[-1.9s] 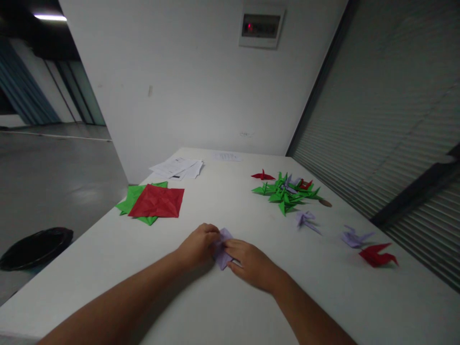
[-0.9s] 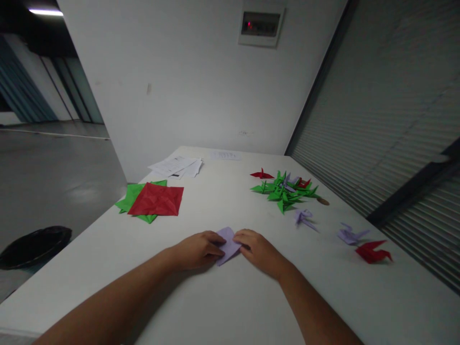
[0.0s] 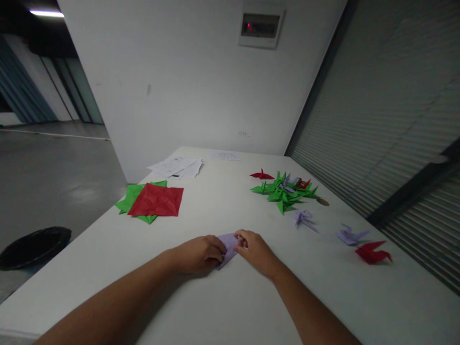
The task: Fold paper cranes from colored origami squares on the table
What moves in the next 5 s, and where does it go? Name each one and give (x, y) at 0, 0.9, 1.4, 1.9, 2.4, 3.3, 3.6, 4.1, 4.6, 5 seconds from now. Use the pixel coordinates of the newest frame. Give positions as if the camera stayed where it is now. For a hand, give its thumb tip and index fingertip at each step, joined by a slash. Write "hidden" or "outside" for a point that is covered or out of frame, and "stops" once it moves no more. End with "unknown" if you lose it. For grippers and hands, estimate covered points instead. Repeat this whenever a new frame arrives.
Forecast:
left hand: (217, 261)/(224, 268) (219, 264)/(233, 270) (218, 264)/(230, 271) (210, 238)/(217, 233) (212, 245)/(221, 237) (219, 265)/(228, 261) (218, 274)/(232, 256) (219, 280)/(231, 259) (214, 288)/(231, 269) (215, 285)/(231, 268)
right hand: (236, 247)/(233, 239) (240, 239)/(239, 242) (240, 247)/(230, 249) (236, 250)/(225, 250) (234, 249)/(226, 251) (241, 251)/(227, 249) (242, 250)/(229, 251) (244, 251)/(226, 239) (244, 248)/(231, 234) (239, 249)/(228, 235)

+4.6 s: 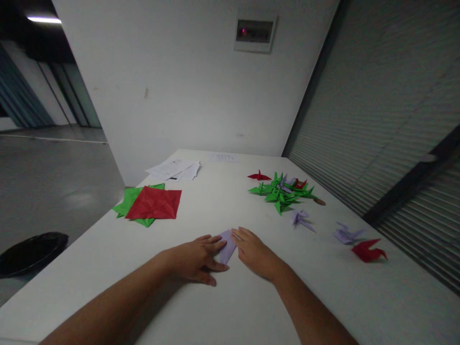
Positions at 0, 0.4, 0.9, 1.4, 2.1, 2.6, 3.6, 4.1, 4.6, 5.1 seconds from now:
left hand: (212, 289)/(228, 270) (212, 287)/(228, 270) (213, 285)/(228, 270) (212, 279)/(226, 265) (218, 270)/(229, 253) (214, 257)/(219, 248) (218, 264)/(223, 248) (215, 255)/(223, 242) (215, 257)/(219, 238) (211, 250)/(219, 235)
right hand: (241, 249)/(229, 235) (237, 250)/(225, 237) (235, 255)/(226, 256) (234, 257)/(226, 236) (233, 254)/(229, 246) (234, 254)/(231, 249) (230, 262)/(225, 242) (231, 258)/(226, 243) (236, 250)/(229, 240) (237, 251)/(226, 238)

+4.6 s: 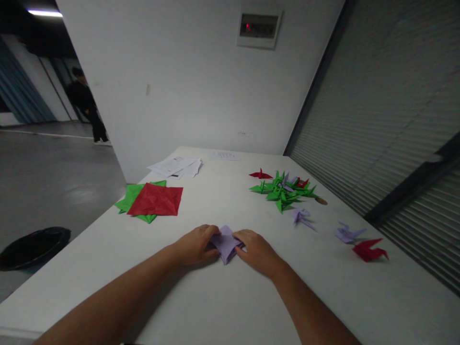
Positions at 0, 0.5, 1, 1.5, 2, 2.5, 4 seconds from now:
left hand: (216, 254)/(220, 235) (212, 247)/(220, 232) (209, 242)/(218, 230) (213, 243)/(219, 233) stops
right hand: (237, 247)/(230, 237) (238, 248)/(227, 235) (237, 244)/(227, 235) (231, 243)/(227, 233) (233, 245)/(229, 233) (231, 244)/(229, 235) (239, 255)/(230, 253)

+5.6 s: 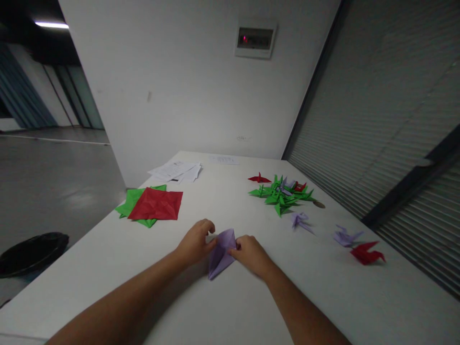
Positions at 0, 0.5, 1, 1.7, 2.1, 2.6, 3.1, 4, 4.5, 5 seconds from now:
lavender origami paper: (222, 253) (225, 246) (228, 245) (226, 249) (226, 249) (227, 249) (227, 251) (228, 254) stops
left hand: (214, 239)/(215, 235) (222, 273)/(222, 275) (219, 275)/(217, 271) (210, 241)/(217, 241) (217, 244)/(224, 244) (218, 247)/(226, 248) (223, 253)/(228, 254) (220, 258)/(232, 244) (222, 261)/(234, 255) (223, 262)/(233, 258)
right hand: (230, 251)/(235, 257) (231, 245)/(236, 254) (236, 238)/(242, 250) (233, 248)/(238, 250) (233, 248)/(237, 250) (234, 249)/(236, 236) (233, 249)/(235, 237) (232, 247)/(228, 239) (235, 250)/(226, 239) (235, 250)/(225, 234)

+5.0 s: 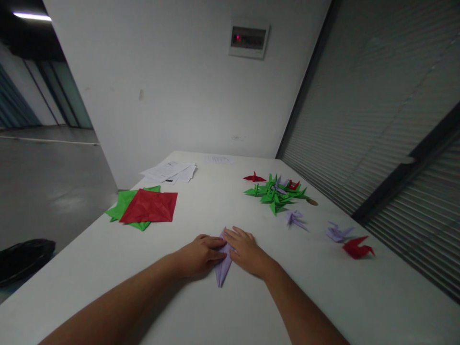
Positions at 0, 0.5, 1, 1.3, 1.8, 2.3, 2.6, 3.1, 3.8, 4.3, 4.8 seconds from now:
lavender origami paper: (224, 257) (224, 257) (224, 255) (225, 251) (224, 249) (222, 239) (219, 243) (220, 246) (222, 238) (217, 240) (221, 244)
right hand: (231, 250)/(221, 235) (227, 250)/(222, 233) (227, 247)/(224, 232) (233, 239)/(230, 231) (232, 244)/(228, 235) (229, 236)/(231, 228) (226, 239)/(227, 232) (222, 239)/(228, 243) (221, 242)/(221, 240) (222, 248)/(213, 244) (226, 243)/(223, 233)

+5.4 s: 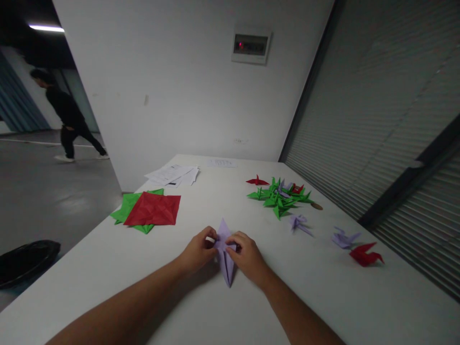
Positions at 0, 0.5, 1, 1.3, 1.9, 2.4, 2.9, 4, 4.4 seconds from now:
lavender origami paper: (226, 252) (226, 256) (226, 259) (226, 258) (228, 259) (228, 259) (225, 260) (226, 263) (224, 254)
left hand: (221, 251)/(216, 241) (221, 254)/(218, 260) (219, 260)/(224, 265) (219, 269)/(225, 261) unknown
right hand: (229, 248)/(225, 245) (231, 255)/(222, 248) (233, 261)/(219, 257) (231, 263)/(224, 258) (239, 274)/(232, 262) (240, 263)/(231, 258) (238, 256)/(230, 256) (232, 256)/(230, 258) (230, 255)/(234, 258)

